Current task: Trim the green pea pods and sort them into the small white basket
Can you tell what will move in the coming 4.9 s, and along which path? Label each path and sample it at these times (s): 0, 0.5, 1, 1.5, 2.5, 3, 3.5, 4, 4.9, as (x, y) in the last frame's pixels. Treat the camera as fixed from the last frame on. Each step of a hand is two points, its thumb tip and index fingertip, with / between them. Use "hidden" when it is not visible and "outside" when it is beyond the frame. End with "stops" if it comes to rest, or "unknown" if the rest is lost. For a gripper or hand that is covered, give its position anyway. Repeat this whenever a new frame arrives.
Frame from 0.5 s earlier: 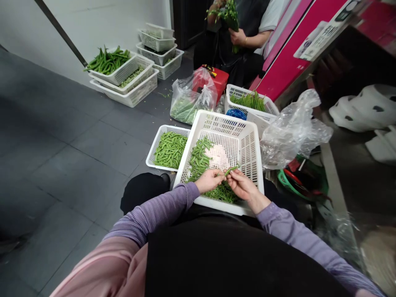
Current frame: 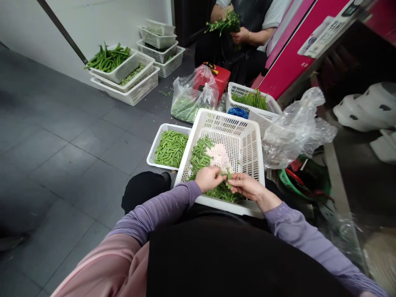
handful of green pea pods: (228, 176) (231, 186) (247, 168) (224, 175) (242, 170) (230, 180) (235, 167) (211, 153) (224, 176)
left hand: (219, 174)/(219, 176) (226, 186)/(226, 187) (220, 169)/(222, 174) (221, 169)/(222, 173) unknown
right hand: (228, 182)/(224, 179) (231, 193)/(226, 192) (242, 168)/(239, 165) (220, 178)/(223, 180) (232, 170)/(236, 172) (229, 182)/(228, 174) (229, 158)/(231, 163) (209, 157)/(211, 156) (226, 180)/(221, 177)

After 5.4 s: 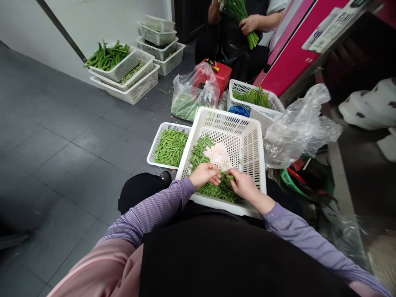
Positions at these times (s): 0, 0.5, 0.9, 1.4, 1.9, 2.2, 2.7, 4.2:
handful of green pea pods: (228, 176) (229, 177) (239, 170) (225, 185) (220, 165) (218, 156) (230, 175) hidden
left hand: (222, 171)/(220, 173) (220, 173)/(219, 175) (216, 183)/(221, 172) (220, 183)/(218, 187) (216, 193)/(220, 189) (215, 184)/(213, 186) (223, 185)/(221, 188) (215, 193)/(221, 186)
right hand: (231, 179)/(225, 175) (229, 180)/(225, 177) (234, 171)/(237, 171) (225, 184)/(221, 184) unknown

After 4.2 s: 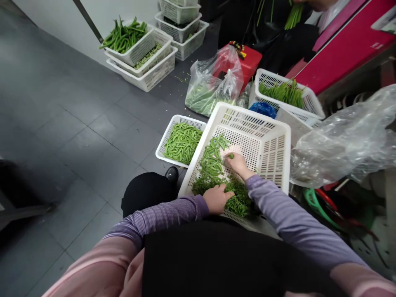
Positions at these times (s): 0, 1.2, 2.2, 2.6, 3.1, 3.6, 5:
handful of green pea pods: hidden (252, 215) (248, 197) (248, 167) (230, 180) (247, 206) (256, 221)
left hand: (224, 205)/(232, 197) (233, 207)/(229, 211) (240, 198)/(233, 205) (229, 209)/(229, 209) (222, 193)/(220, 194) (236, 194)/(237, 198) (224, 186)/(223, 188)

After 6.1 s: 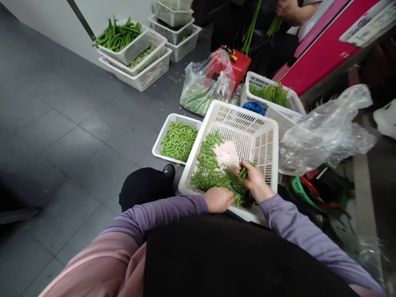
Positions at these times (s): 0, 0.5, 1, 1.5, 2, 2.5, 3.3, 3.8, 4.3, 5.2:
handful of green pea pods: (244, 172) (215, 167) (242, 182) (245, 190) (241, 191) (250, 197) (248, 183) (244, 185) (240, 187) (253, 203)
left hand: (232, 200)/(230, 202) (223, 200)/(222, 200) (231, 178)/(231, 182) (232, 180)/(231, 177) (229, 184)/(226, 184) (223, 174)/(224, 176) (232, 186)/(234, 193) (223, 194)/(220, 194) (229, 185)/(228, 186) (234, 190)/(231, 189)
right hand: (238, 161)/(239, 164) (215, 172)/(213, 174) (237, 173)/(238, 173) (239, 180)/(238, 175) (237, 177)/(237, 177) (240, 192)/(233, 185) (238, 177)/(236, 179) (214, 162)/(213, 162) (230, 178)/(232, 180) (243, 195)/(240, 197)

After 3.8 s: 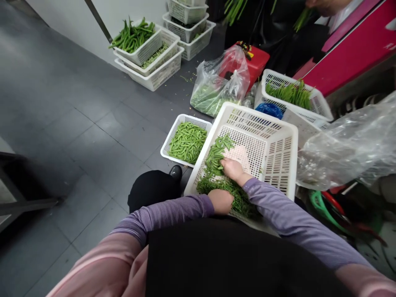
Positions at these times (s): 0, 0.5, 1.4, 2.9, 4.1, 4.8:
handful of green pea pods: (255, 197) (250, 199) (264, 219) (248, 192) (253, 200) (201, 136)
left hand: (231, 203)/(227, 203) (238, 196)/(237, 195) (243, 202)/(240, 199) (237, 191)/(234, 191) (242, 194)/(241, 202) (228, 208)/(226, 209)
right hand: (222, 167)/(221, 167) (239, 188)/(242, 190) (253, 209)/(249, 210) (239, 182)/(241, 183) (242, 196)/(240, 194) (194, 132)/(193, 130)

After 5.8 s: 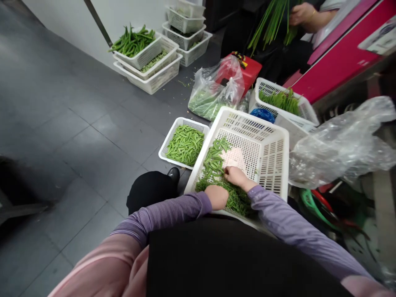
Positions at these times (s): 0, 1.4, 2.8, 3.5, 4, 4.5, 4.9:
few green pea pods: hidden (248, 210) (221, 175) (240, 193) (237, 189) (262, 189) (262, 191)
left hand: (225, 199)/(221, 200) (236, 208)/(231, 207) (227, 196)/(224, 198) (240, 186)/(237, 187) (236, 186)/(234, 186) (228, 188)/(228, 186) (227, 187)/(233, 179)
right hand: (225, 176)/(224, 176) (245, 214)/(244, 213) (223, 177)/(222, 177) (240, 203)/(244, 201) (236, 195)/(236, 191) (253, 188)/(249, 184) (255, 190)/(252, 185)

